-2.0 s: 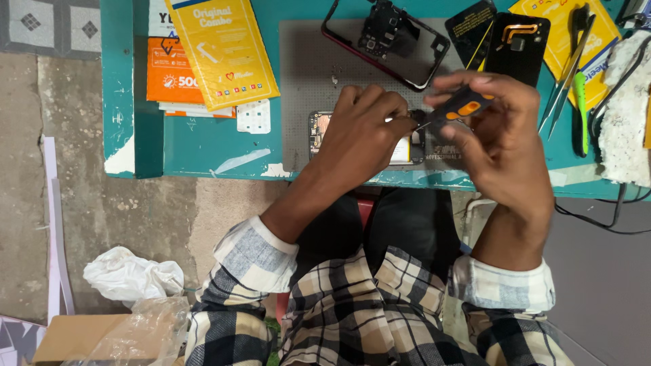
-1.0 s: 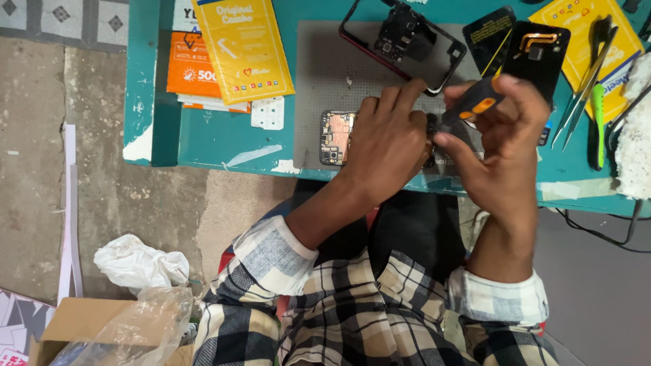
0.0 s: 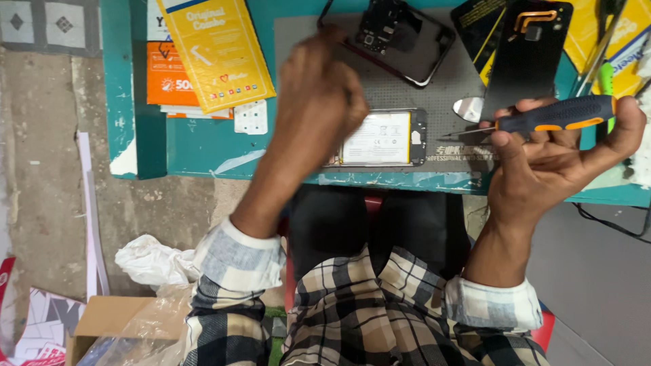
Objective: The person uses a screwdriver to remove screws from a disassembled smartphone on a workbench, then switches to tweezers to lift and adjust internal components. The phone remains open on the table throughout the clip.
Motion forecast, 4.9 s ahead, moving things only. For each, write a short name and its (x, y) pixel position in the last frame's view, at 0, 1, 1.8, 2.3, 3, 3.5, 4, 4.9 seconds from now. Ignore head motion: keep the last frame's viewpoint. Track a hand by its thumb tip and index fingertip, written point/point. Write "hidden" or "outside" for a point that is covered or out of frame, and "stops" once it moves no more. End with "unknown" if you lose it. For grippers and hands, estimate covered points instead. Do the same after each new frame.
black and orange screwdriver: (539, 119) (541, 119) (504, 136) (457, 138) (453, 119) (451, 127) (458, 129) (470, 114)
left hand: (347, 93)/(348, 89) (326, 66)/(326, 62) (399, 164)/(398, 123) stops
right hand: (496, 135)/(614, 124) (496, 137)/(608, 125) (469, 146)/(558, 135) (429, 148)/(480, 121) (430, 136)/(478, 99) (448, 134)/(476, 107) (455, 137)/(482, 111) (440, 143)/(487, 95)

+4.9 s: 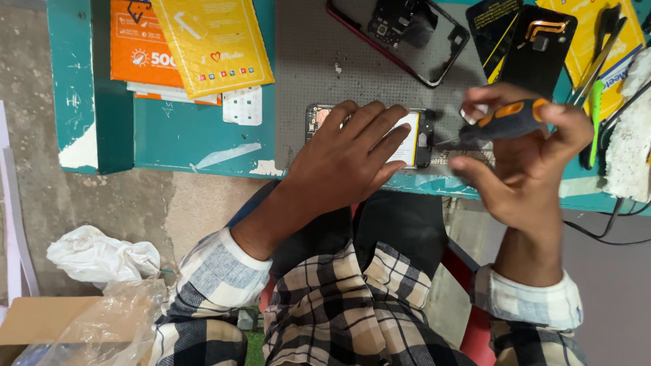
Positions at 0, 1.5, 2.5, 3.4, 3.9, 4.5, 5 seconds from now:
black and orange screwdriver: (496, 124) (484, 129) (487, 127) (485, 123) (491, 128) (491, 132) (546, 123)
left hand: (401, 167)/(403, 125) (400, 166)/(402, 124) (414, 147)/(429, 127) (423, 147)/(424, 137) (434, 154)/(425, 145) (435, 150)/(419, 145) (426, 138)/(415, 141)
right hand: (453, 149)/(527, 109) (458, 149)/(523, 112) (466, 152)/(528, 114) (446, 142)/(524, 99) (454, 157)/(529, 117) (453, 158)/(530, 126) (507, 130)/(557, 119)

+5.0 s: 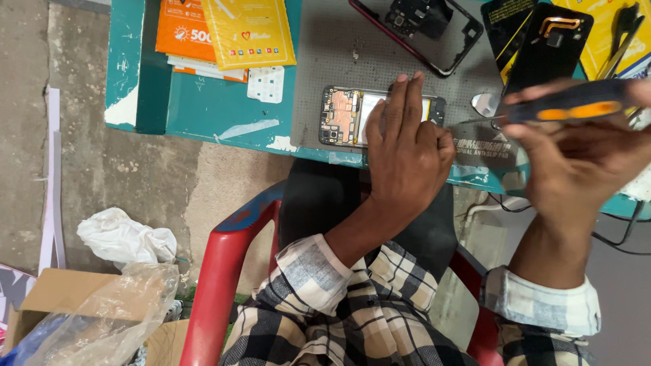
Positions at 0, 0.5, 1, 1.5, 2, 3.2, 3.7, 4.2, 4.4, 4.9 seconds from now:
black and orange screwdriver: (549, 108) (598, 105) (609, 104) (621, 101) outside (623, 97) (550, 142) (517, 156) (512, 160) (483, 146)
left hand: (438, 131)/(427, 133) (443, 121)/(424, 124) (401, 78)/(390, 71) (430, 139)/(429, 133) (432, 134)/(429, 129) (352, 44)/(348, 47) (419, 158)/(426, 104) (424, 158)/(421, 108) (422, 158)/(421, 108) (416, 159)/(417, 109)
right hand: (513, 118)/(558, 102) (571, 119)/(587, 111) (579, 116)/(603, 97) (599, 121)/(603, 112) (612, 113)/outside (567, 107)/(615, 93) (503, 150)/(633, 137) (476, 165)/(579, 153) (472, 166)/(574, 154) (444, 166)/(513, 126)

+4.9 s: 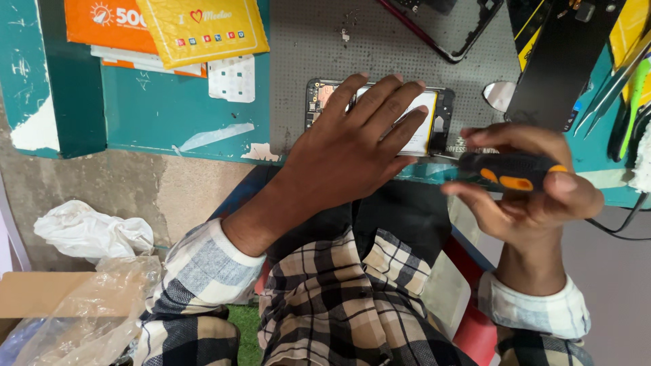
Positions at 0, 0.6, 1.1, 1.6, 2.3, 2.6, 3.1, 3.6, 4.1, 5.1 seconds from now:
black and orange screwdriver: (498, 171) (491, 180) (485, 161) (492, 163) (485, 166) (494, 157) (488, 160) (488, 164) (488, 165) (495, 156)
right hand: (446, 179)/(546, 167) (468, 162)/(524, 173) (468, 161)/(527, 157) (462, 160)/(542, 157) (470, 162)/(532, 155) (460, 162)/(543, 149) (454, 161)/(524, 150) (456, 169)/(527, 150) (451, 167)/(516, 162) (466, 155)/(539, 147)

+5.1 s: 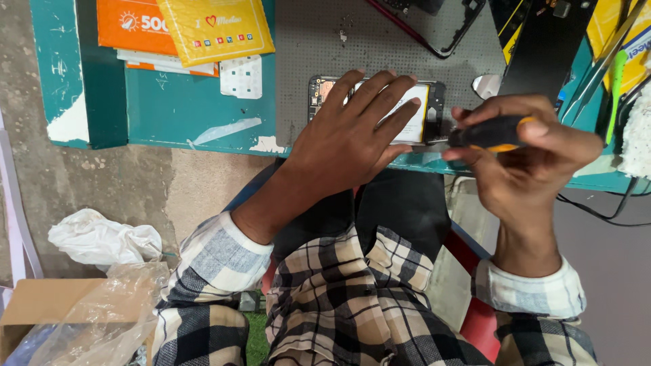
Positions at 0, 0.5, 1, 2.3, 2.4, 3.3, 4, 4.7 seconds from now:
left hand: (404, 155)/(411, 101) (405, 155)/(411, 101) (402, 154)/(410, 101) (408, 152)/(412, 100) (407, 152)/(412, 102) (410, 147)/(415, 127) (422, 150)/(417, 143) (419, 144)/(413, 144)
right hand: (459, 138)/(522, 120) (465, 137)/(523, 123) (466, 140)/(516, 120) (461, 145)/(513, 123) (449, 161)/(500, 135) (457, 144)/(540, 127) (454, 148)/(519, 130) (447, 153)/(538, 131)

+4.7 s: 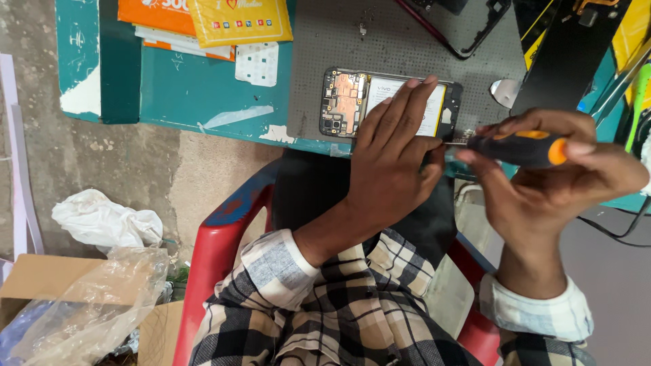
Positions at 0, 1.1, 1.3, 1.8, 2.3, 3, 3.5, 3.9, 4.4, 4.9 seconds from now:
black and orange screwdriver: (507, 148) (600, 138) (592, 119) (571, 115) (554, 139) (521, 154) (513, 151) (516, 155) (486, 158) (508, 135)
left hand: (436, 146)/(430, 145) (430, 119)/(416, 124) (384, 45)/(378, 42) (368, 21)/(365, 13) (431, 145)/(442, 101) (427, 146)/(434, 103) (424, 145)/(430, 101) (425, 155)/(430, 111) (408, 174)/(417, 135) (425, 146)/(436, 103)
right hand: (466, 156)/(566, 137) (561, 141)/(584, 138) (538, 130)/(579, 124) (525, 127)/(650, 108) (501, 146)/(635, 136) (484, 155)/(580, 150) (494, 145)/(547, 142) (473, 155)/(551, 157) (459, 172)/(498, 147) (469, 145)/(542, 112)

